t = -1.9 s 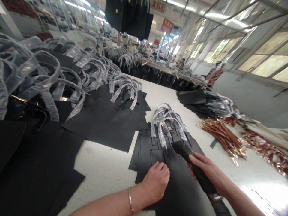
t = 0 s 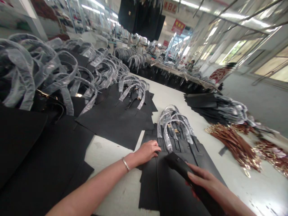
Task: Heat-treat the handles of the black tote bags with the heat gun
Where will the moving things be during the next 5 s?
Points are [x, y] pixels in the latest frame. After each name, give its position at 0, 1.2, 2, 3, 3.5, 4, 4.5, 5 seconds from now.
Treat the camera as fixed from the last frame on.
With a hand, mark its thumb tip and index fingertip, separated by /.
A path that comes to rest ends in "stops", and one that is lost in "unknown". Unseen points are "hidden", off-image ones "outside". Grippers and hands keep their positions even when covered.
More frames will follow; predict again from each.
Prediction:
black handheld heat gun with hose: [191, 179] [175, 170] [171, 164] [240, 195] [243, 197] [227, 189] [202, 181] [208, 189]
black tote bag panel with wrapped handle: [176, 189] [175, 188] [173, 186] [184, 192] [184, 193] [179, 191] [171, 178] [176, 203]
left hand: [158, 155]/[159, 154] [164, 194]/[166, 183] [162, 190]/[162, 187] [175, 187]/[181, 175] [172, 191]/[180, 179] [173, 179]/[177, 172] [180, 145]/[180, 149] [176, 174]/[170, 178]
right hand: [186, 171]/[180, 163] [167, 162]/[165, 165] [165, 155]/[164, 154] [229, 174]/[225, 177] [231, 177]/[227, 179] [217, 174]/[212, 167] [200, 185]/[203, 170] [204, 191]/[205, 175]

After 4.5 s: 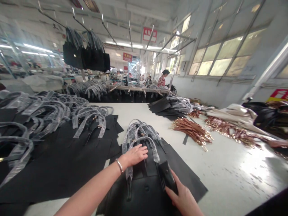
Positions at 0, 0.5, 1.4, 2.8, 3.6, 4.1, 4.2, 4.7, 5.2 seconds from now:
black handheld heat gun with hose: [169, 181] [173, 187] outside outside hidden hidden hidden outside outside
black tote bag panel with wrapped handle: [142, 198] outside outside outside [148, 207] outside hidden outside outside
left hand: [144, 156]/[145, 160] [139, 192]/[137, 200] [139, 195]/[145, 202] outside/[141, 200] [140, 207]/[131, 191] [65, 187]/[79, 183] [74, 174]/[85, 183] [141, 198]/[145, 192] outside/[135, 203]
right hand: [168, 187]/[169, 169] [169, 192]/[169, 173] outside/[156, 202] outside/[158, 210] unknown

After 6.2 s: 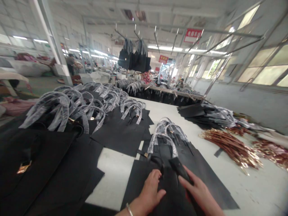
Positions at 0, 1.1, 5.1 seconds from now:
black handheld heat gun with hose: [184, 179] [166, 189] hidden
black tote bag panel with wrapped handle: [158, 192] [149, 200] [129, 123]
left hand: [162, 193]/[163, 176] [161, 210]/[160, 210] [177, 156]/[177, 148]
right hand: [181, 175]/[181, 166] [158, 190]/[154, 184] unknown

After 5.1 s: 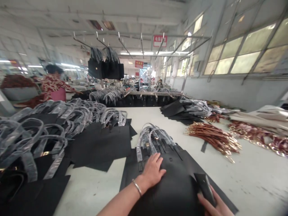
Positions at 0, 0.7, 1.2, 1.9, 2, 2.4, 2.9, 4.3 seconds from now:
black handheld heat gun with hose: hidden outside [187, 208] [156, 212] [159, 211] [145, 210] outside hidden
black tote bag panel with wrapped handle: [169, 189] outside outside outside outside outside outside outside
left hand: [164, 171]/[162, 160] outside outside outside outside outside outside [112, 167]/[121, 159]

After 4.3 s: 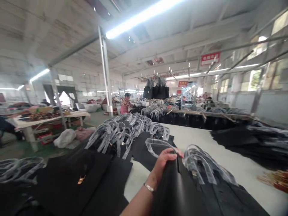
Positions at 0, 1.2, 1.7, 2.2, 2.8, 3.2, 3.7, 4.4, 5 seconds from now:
black tote bag panel with wrapped handle: [176, 192] outside outside outside outside outside outside outside outside
left hand: [178, 158]/[183, 157] outside unknown

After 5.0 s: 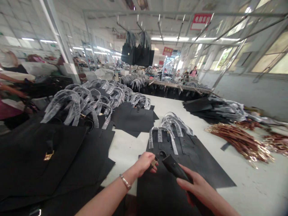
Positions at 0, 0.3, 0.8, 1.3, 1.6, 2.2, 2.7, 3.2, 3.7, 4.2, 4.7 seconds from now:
black handheld heat gun with hose: [182, 177] [182, 180] [191, 188] [193, 192] [200, 187] [199, 198] [213, 202] [211, 206] [209, 191] [214, 211] [218, 212]
black tote bag panel with wrapped handle: [164, 186] [165, 191] [168, 193] [169, 195] [171, 197] [172, 196] [178, 200] [177, 198] [181, 196] [180, 199] [181, 199]
left hand: [156, 154]/[158, 163] [163, 166]/[165, 169] [170, 174]/[169, 172] [172, 179]/[172, 176] [178, 181]/[177, 181] [181, 186]/[180, 189] [182, 185]/[183, 187] [181, 186]/[183, 188] [188, 187]/[186, 186] [184, 191]/[186, 193] [180, 181]/[184, 187]
right hand: [176, 178]/[174, 163] [176, 177]/[171, 167] [187, 190]/[185, 174] [187, 190]/[182, 175] [194, 181]/[193, 169] [200, 199]/[190, 180] [211, 199]/[200, 182] [207, 200]/[195, 182] [208, 190]/[199, 175] [212, 206]/[196, 187] [215, 206]/[204, 188]

